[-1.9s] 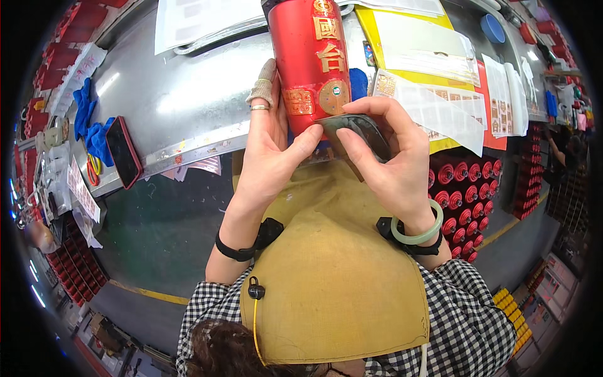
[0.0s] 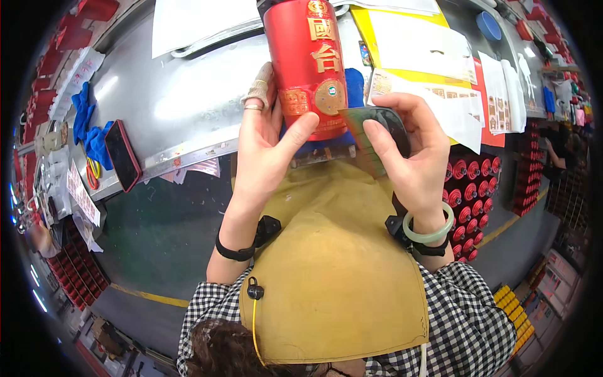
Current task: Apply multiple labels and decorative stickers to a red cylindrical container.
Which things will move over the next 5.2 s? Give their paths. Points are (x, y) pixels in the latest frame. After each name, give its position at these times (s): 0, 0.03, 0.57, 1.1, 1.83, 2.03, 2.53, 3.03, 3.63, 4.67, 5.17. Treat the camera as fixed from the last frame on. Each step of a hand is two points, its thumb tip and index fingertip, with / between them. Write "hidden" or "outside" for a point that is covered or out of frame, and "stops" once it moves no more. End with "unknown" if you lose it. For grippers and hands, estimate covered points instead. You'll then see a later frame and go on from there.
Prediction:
dark green scraper: (379, 135) (377, 136) (354, 147) (380, 117) (360, 119) (364, 117) (363, 117) (357, 121) (350, 113) (368, 94) (367, 89)
gold patterned label strip: (294, 102) (294, 102) (297, 101) (316, 99) (312, 100) (319, 98) (320, 99) (310, 101) (320, 100) (296, 105) (303, 102)
left hand: (303, 109)/(273, 65) (308, 113)/(274, 65) (324, 146)/(267, 67) (291, 113)/(264, 64) (288, 105)/(272, 62) (290, 101)/(273, 57) (302, 106)/(270, 58) (286, 103)/(271, 67) (309, 102)/(292, 53) (262, 102)/(252, 71) (276, 103)/(255, 75)
right hand: (367, 127)/(373, 105) (367, 127)/(375, 106) (341, 138)/(354, 124) (332, 146)/(364, 72) (331, 131)/(344, 61) (332, 130)/(347, 62) (332, 131)/(347, 62) (326, 136)/(341, 61) (317, 135)/(341, 52) (329, 99)/(341, 56) (325, 101)/(340, 53)

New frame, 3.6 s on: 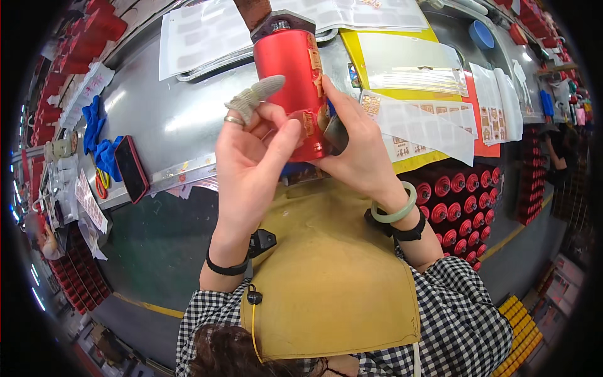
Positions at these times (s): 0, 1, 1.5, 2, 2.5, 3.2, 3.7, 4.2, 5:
dark green scraper: (335, 134) (352, 115) (351, 110) (352, 109) (352, 111) (350, 108) (349, 108) (356, 108) (350, 120)
gold patterned label strip: (301, 124) (286, 128) (293, 125) (293, 126) (290, 127) (293, 128) (294, 127) (303, 126) (306, 124)
left hand: (293, 127)/(278, 83) (256, 126)/(247, 98) (268, 127)/(251, 100) (270, 130)/(250, 98) (267, 131)/(247, 97) (266, 129)/(248, 100) (271, 127)/(253, 99) (319, 159)/(268, 97) (301, 138)/(261, 91)
right hand: (307, 155)/(325, 78) (315, 122)/(327, 80) (311, 124)/(327, 77) (314, 123)/(326, 78) (313, 127)/(327, 77) (303, 117)/(326, 78) (300, 120)/(327, 79) (316, 113)/(337, 78) (345, 107)/(347, 84)

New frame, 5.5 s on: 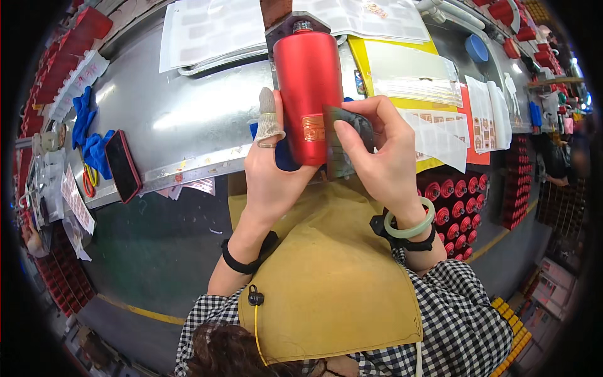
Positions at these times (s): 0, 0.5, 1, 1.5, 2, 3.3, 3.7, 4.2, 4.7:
dark green scraper: (347, 137) (371, 108) (366, 137) (360, 141) (364, 140) (385, 114) (380, 109) (376, 126) (367, 147)
gold patterned label strip: (316, 127) (309, 127) (300, 127) (297, 126) (297, 125) (286, 125) (286, 126) hidden hidden
left hand: (319, 154)/(276, 91) (309, 155)/(279, 100) (306, 147)/(270, 92) (312, 144)/(276, 84) (317, 142)/(279, 83) (295, 144)/(267, 97) (296, 165)/(294, 142) (305, 157)/(276, 111) (303, 158)/(277, 112)
right hand: (342, 125)/(348, 111) (369, 93)/(372, 73) (368, 128)/(366, 110) (362, 133)/(358, 116) (366, 129)/(361, 112) (390, 116)/(389, 96) (387, 112)/(385, 93) (366, 128)/(366, 106) (334, 151)/(340, 120)

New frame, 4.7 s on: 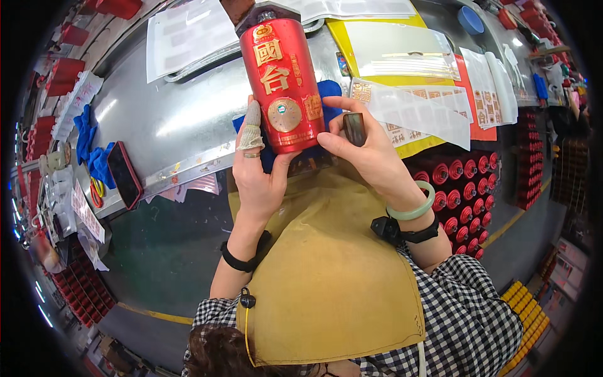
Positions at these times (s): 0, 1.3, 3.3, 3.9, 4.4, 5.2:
dark green scraper: (354, 129) (343, 161) (338, 137) (339, 137) (361, 134) (320, 122)
left hand: (291, 148)/(255, 105) (301, 134)/(248, 85) (288, 131)/(244, 89) (295, 133)/(246, 90) (312, 161)/(297, 127) (296, 141)/(249, 98)
right hand: (317, 137)/(324, 105) (337, 148)/(338, 134) (310, 133)/(330, 122) (311, 135)/(330, 123) (341, 116)/(348, 118) (327, 154)/(310, 143)

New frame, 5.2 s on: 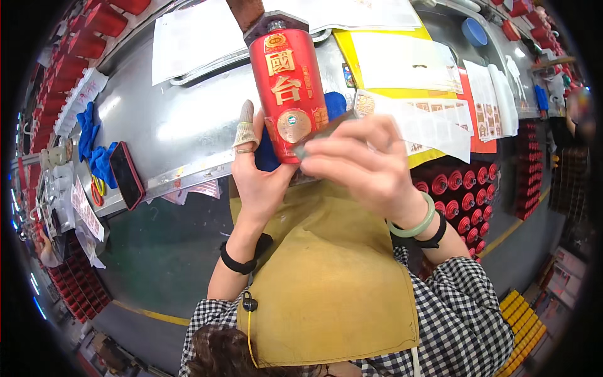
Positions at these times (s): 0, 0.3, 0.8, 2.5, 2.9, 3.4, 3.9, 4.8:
dark green scraper: (325, 135) (294, 121) (295, 102) hidden (281, 145) (323, 98) (368, 54) (302, 92)
left hand: (300, 150)/(254, 106) (312, 151)/(247, 99) (307, 156)/(252, 98) (302, 149)/(259, 92) (312, 153)/(247, 96) (304, 146)/(253, 97) (306, 147)/(278, 115) (313, 150)/(254, 100)
right hand: (331, 166)/(315, 155) (305, 129)/(301, 107) (317, 117)/(305, 110) (306, 152)/(298, 150) (305, 136)/(294, 130) (328, 69)/(318, 58) (339, 82)/(353, 65) (308, 113)/(305, 93)

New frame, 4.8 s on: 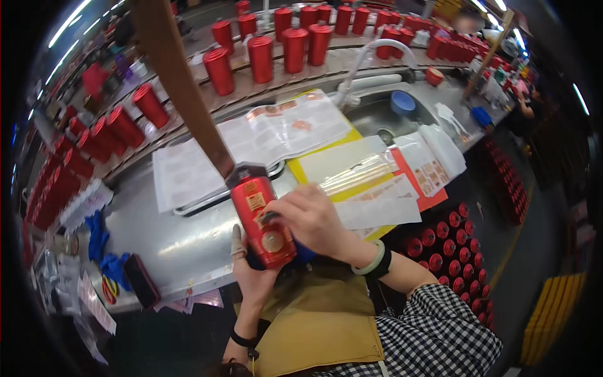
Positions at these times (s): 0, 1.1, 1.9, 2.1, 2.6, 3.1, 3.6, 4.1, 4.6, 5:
dark green scraper: (269, 218) (269, 235) (270, 242) (269, 250) (270, 223) (263, 229) (288, 228) (335, 209) (322, 220) hidden
gold patterned label strip: hidden (266, 241) (277, 233) (279, 231) (281, 236) (266, 239) (262, 242) (259, 243) (258, 243) (254, 243)
left hand: (288, 255)/(239, 225) (290, 255)/(244, 227) (288, 253)/(244, 226) (286, 253)/(246, 227) (283, 254)/(244, 229) (288, 255)/(238, 227) (280, 258)/(249, 230) (275, 262)/(271, 251) (275, 262)/(272, 253) (275, 261)/(269, 249)
right hand: (276, 230)/(271, 218) (284, 242)/(278, 242) (286, 237)/(277, 234) (286, 247)/(277, 245) (278, 225)/(274, 224) (275, 233)/(270, 233) (294, 231)/(287, 222) (330, 206)/(334, 195) (318, 211)/(323, 195) unknown

